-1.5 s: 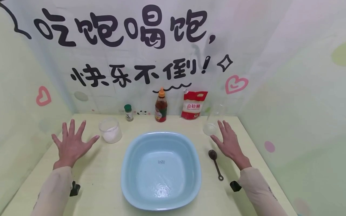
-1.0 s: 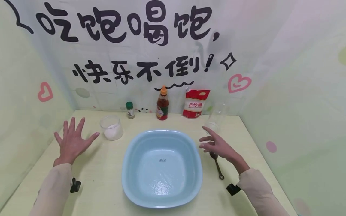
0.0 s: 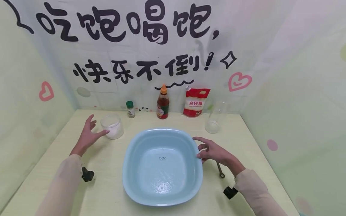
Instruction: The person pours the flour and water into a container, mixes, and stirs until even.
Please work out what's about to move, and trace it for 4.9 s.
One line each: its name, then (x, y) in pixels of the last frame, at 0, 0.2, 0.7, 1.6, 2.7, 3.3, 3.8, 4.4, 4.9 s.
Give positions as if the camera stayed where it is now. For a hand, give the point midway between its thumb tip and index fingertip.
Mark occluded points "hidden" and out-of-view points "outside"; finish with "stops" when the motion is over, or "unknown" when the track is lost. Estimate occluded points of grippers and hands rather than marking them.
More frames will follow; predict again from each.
short clear jar of flour: (112, 127) (112, 127) (112, 127) (113, 122) (142, 123) (149, 129) (149, 131) (151, 133) (154, 135)
left hand: (99, 122) (103, 123) (109, 122) (111, 118) (144, 127) (153, 135) (154, 139) (156, 144) (158, 145)

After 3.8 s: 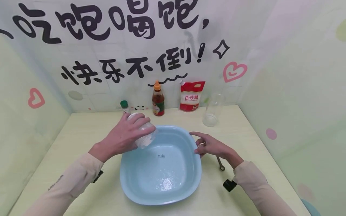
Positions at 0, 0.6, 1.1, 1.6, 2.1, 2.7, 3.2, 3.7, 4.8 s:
short clear jar of flour: (142, 131) (144, 133) (147, 135) (149, 136) (153, 135) (150, 133) (151, 132) (148, 130) (149, 133)
left hand: (147, 139) (150, 144) (152, 145) (155, 145) (158, 146) (156, 146) (157, 144) stops

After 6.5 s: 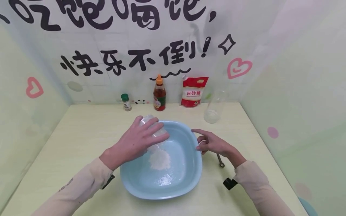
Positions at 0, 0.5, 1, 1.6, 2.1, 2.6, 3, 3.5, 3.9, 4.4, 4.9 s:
short clear jar of flour: (153, 133) (151, 133) (137, 126) (114, 114) (108, 116) (106, 121) stops
left hand: (159, 144) (154, 135) (138, 122) (110, 108) (105, 109) (103, 116) (101, 117) (95, 115) (123, 147) (127, 157) (127, 157)
right hand: (194, 140) (194, 140) (194, 140) (194, 140) (194, 140) (194, 140) (194, 140) (194, 140) (194, 140) (195, 138) (219, 108)

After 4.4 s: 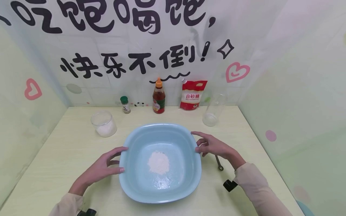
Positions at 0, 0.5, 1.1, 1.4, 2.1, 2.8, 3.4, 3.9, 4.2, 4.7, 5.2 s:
tall clear water glass: (215, 110) (215, 110) (215, 110) (214, 111) (212, 110) (199, 114) (190, 128) (186, 135) (186, 137) (184, 139) (183, 137)
right hand: (195, 140) (218, 111) (222, 102) (219, 101) (217, 100) (196, 106) (184, 128) (179, 140) (178, 144) (175, 146) (174, 143)

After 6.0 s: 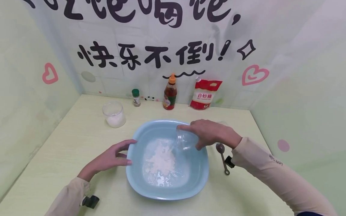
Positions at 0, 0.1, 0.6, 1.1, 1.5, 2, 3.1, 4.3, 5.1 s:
tall clear water glass: (202, 135) (201, 136) (197, 135) (199, 128) (208, 116) (223, 105) (225, 113) stops
right hand: (187, 141) (187, 142) (184, 136) (189, 124) (205, 105) (225, 94) (230, 104) (234, 130) (226, 162)

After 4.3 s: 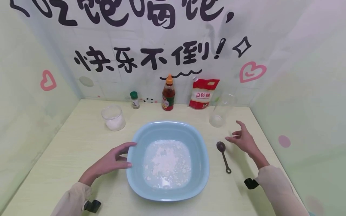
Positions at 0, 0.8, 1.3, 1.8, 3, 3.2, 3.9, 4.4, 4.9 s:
dark brown spoon: (224, 157) (224, 157) (223, 155) (223, 154) (221, 136) (215, 132) (186, 141) (178, 149) (177, 152)
right hand: (233, 129) (226, 161) (229, 162) (229, 161) (227, 142) (222, 139) (194, 144) (184, 149) (182, 152)

